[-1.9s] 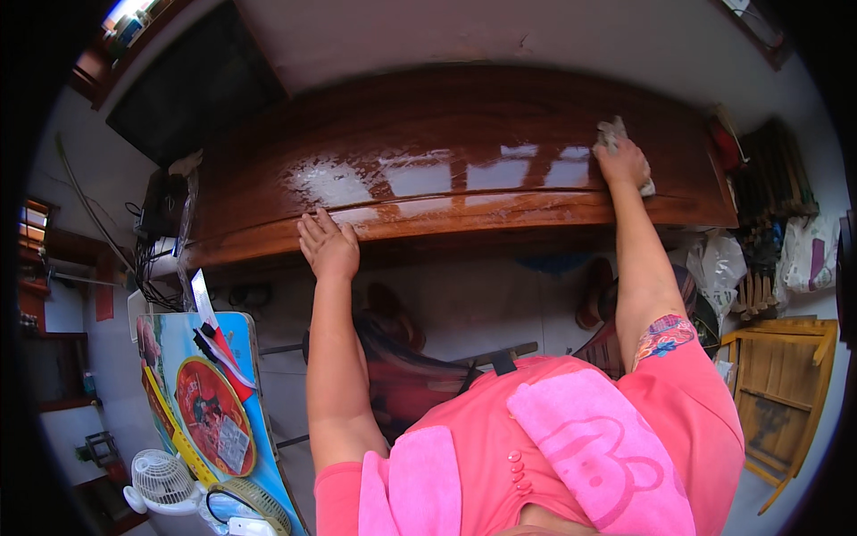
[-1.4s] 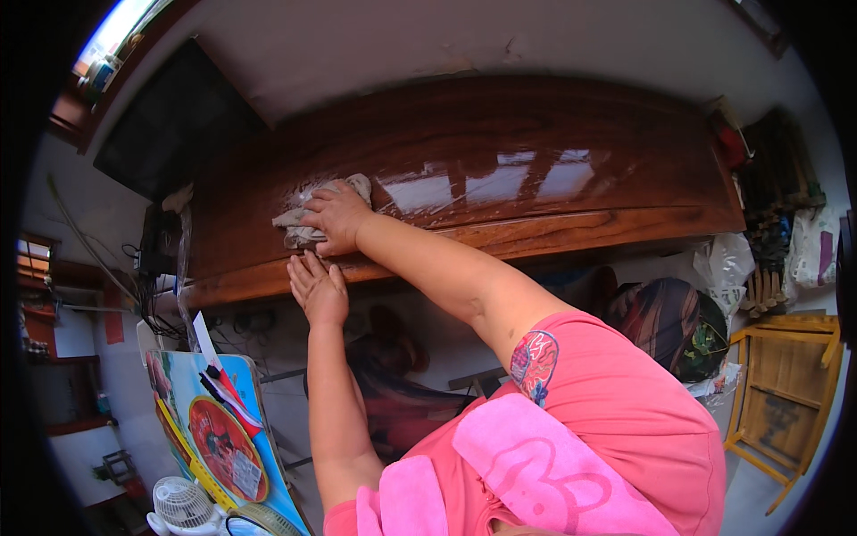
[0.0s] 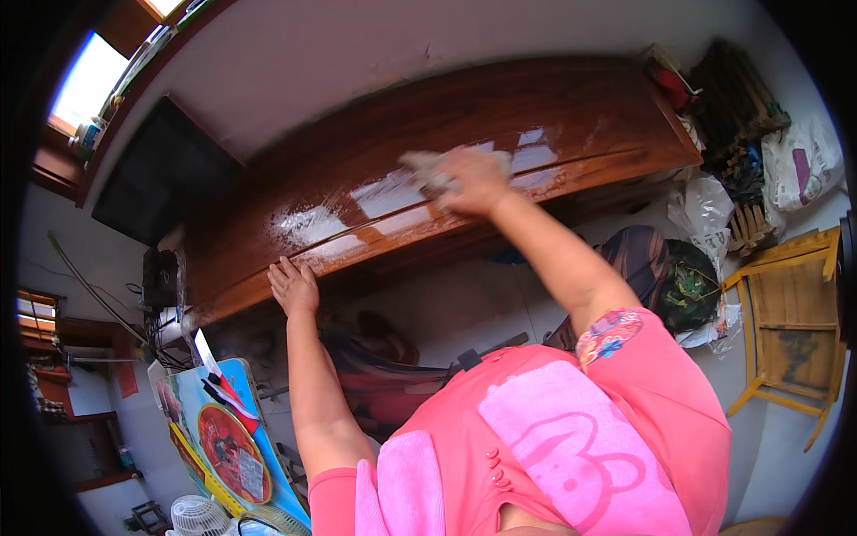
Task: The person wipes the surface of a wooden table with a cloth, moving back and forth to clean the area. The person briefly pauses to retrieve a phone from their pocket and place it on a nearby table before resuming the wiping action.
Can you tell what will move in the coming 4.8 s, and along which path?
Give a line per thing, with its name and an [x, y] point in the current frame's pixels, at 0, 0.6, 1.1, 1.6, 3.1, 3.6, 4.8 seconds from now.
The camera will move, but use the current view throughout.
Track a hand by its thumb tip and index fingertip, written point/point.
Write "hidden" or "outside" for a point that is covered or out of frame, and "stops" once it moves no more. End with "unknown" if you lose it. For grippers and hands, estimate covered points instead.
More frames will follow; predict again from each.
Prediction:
grey wiping cloth: [445, 172] [443, 148] [378, 187] [513, 97] [443, 138] [412, 201] [497, 168]
right hand: [448, 191]/[442, 173] [439, 166]/[439, 141] [387, 209]/[377, 187] [503, 109]/[514, 90] [440, 158]/[445, 137] [423, 225]/[412, 201] [498, 192]/[498, 170]

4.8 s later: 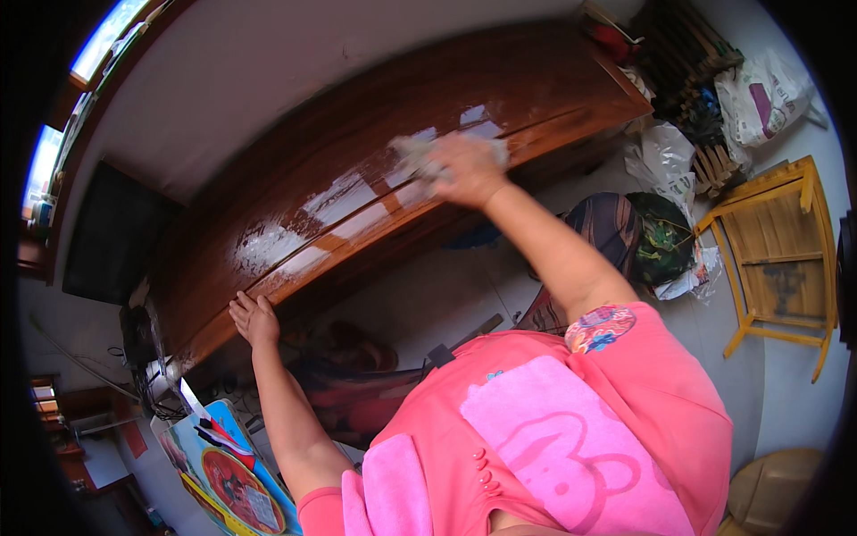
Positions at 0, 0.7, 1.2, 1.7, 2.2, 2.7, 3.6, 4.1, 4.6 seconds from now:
grey wiping cloth: [431, 157] [381, 197] [409, 178] [361, 201] [421, 168] [447, 156] [564, 111] [541, 120] [615, 100]
right hand: [437, 181]/[433, 159] [385, 224]/[376, 198] [419, 190]/[408, 172] [361, 225]/[363, 203] [419, 178]/[422, 164] [440, 169]/[445, 154] [555, 111]/[563, 105] [540, 125]/[542, 116] [610, 99]/[620, 93]

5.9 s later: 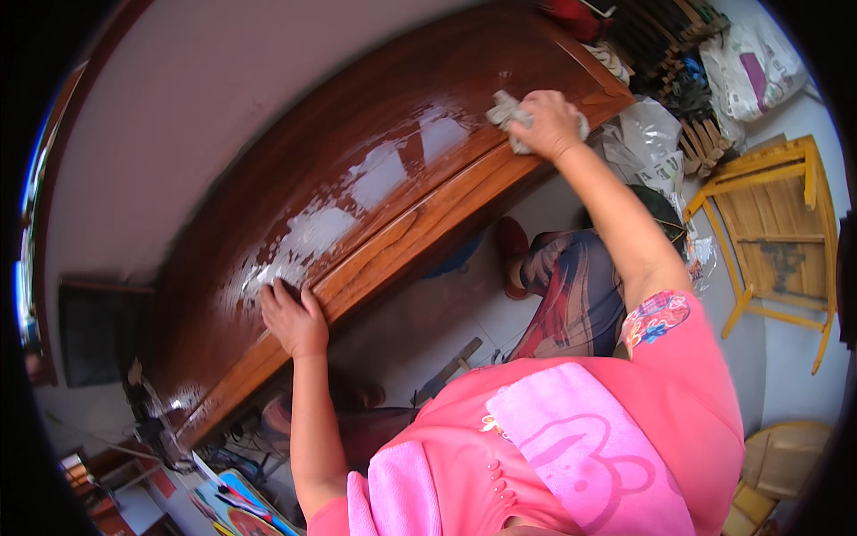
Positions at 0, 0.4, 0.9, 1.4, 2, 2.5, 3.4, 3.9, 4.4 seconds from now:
grey wiping cloth: [520, 121] [352, 231] [397, 161] [320, 275] [289, 287] [491, 133] [306, 205] [267, 268] [325, 124]
left hand: [303, 288]/[274, 277] [280, 300]/[256, 286] [243, 344]/[226, 351] [242, 344]/[224, 349] [241, 342]/[222, 345] [239, 344]/[222, 346] [242, 343]/[222, 346] [245, 348]/[226, 350] [246, 356]/[226, 356]
right hand: [509, 128]/[516, 112] [360, 239]/[352, 216] [382, 174]/[390, 146] [335, 281]/[322, 265] [306, 305]/[296, 284] [477, 147]/[490, 123] [292, 195]/[294, 177] [288, 293]/[259, 270] [313, 150]/[321, 120]

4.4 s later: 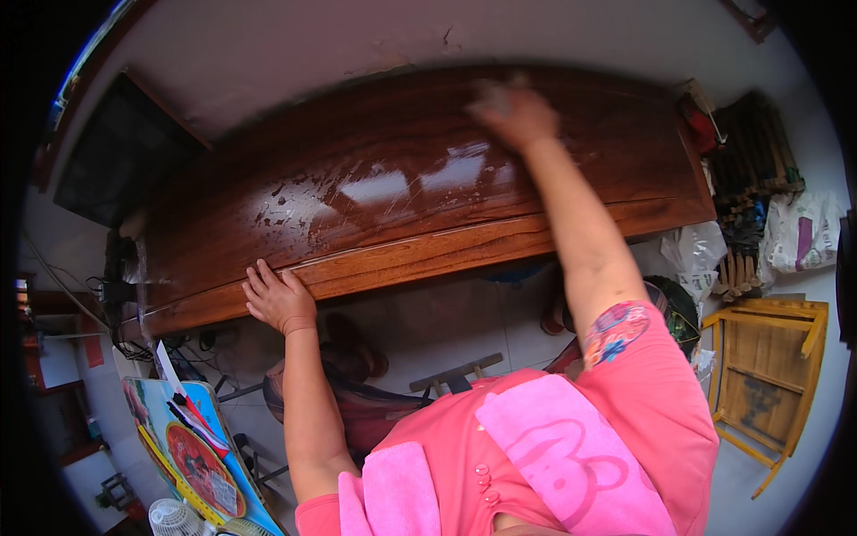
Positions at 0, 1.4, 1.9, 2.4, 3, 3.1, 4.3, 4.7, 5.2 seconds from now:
grey wiping cloth: [498, 99] [593, 84] [356, 105] [564, 129] [410, 222] [462, 209] [645, 171] [679, 167] [510, 186]
left hand: [283, 270]/[259, 261] [281, 281]/[256, 268] [285, 272]/[260, 261] [283, 266]/[260, 257] [276, 257]/[254, 249] [294, 241]/[274, 234] [386, 221]/[365, 192] stops
right hand: [478, 114]/[492, 93] [572, 82]/[591, 79] [348, 137]/[357, 112] [552, 149]/[568, 136] [421, 259]/[417, 220] [460, 246]/[459, 207] [641, 187]/[651, 170] [665, 173]/[677, 169] [521, 218]/[509, 182]

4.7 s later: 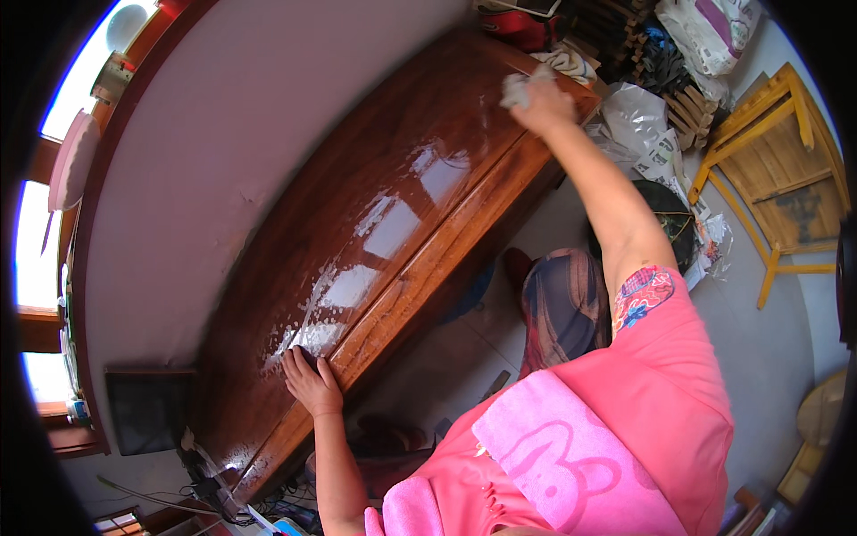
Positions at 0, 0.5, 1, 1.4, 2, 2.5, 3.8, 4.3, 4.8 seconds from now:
grey wiping cloth: [525, 88] [363, 273] [541, 68] [368, 257] [466, 60] [527, 91] [370, 97] [276, 323] [497, 107]
right hand: [515, 109]/[527, 91] [391, 289]/[363, 269] [526, 80]/[543, 63] [393, 285]/[365, 265] [459, 74]/[472, 55] [522, 108]/[534, 84] [367, 112]/[374, 90] [297, 328]/[281, 313] [480, 116]/[496, 91]

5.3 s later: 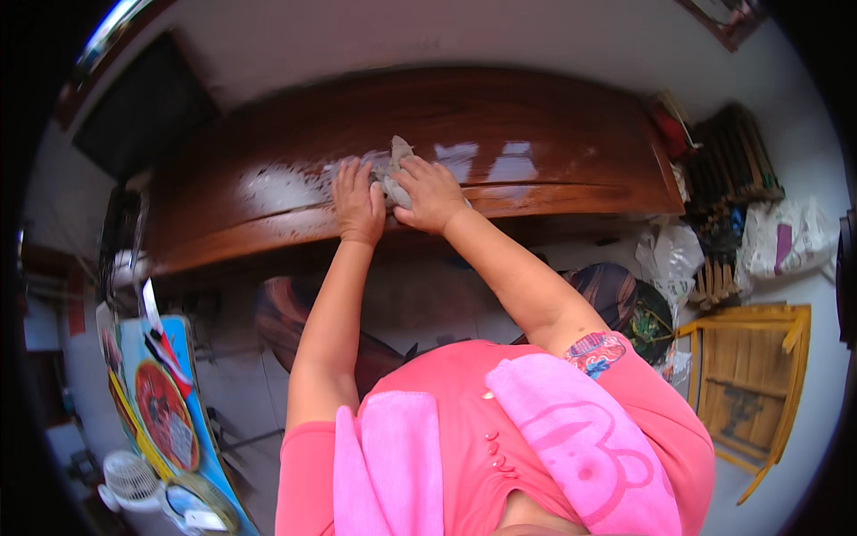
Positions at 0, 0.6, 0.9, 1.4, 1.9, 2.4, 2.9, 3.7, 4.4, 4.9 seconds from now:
grey wiping cloth: [395, 177] [553, 169] [392, 174] [254, 221] [488, 129] [294, 154] [540, 134] [473, 151] [400, 172] [543, 132]
left hand: [377, 184]/[367, 163] [215, 222]/[214, 212] [197, 241]/[204, 235] [205, 222]/[212, 214] [218, 217]/[220, 209] [243, 194]/[245, 187] [267, 190]/[265, 184] [303, 202]/[281, 191] stops
right hand: [405, 204]/[402, 171] [537, 184]/[557, 161] [394, 203]/[396, 166] [281, 247]/[266, 214] [462, 138]/[482, 120] [298, 178]/[296, 147] [519, 143]/[542, 131] [477, 178]/[485, 151] [398, 206]/[402, 172] [523, 144]/[542, 130]

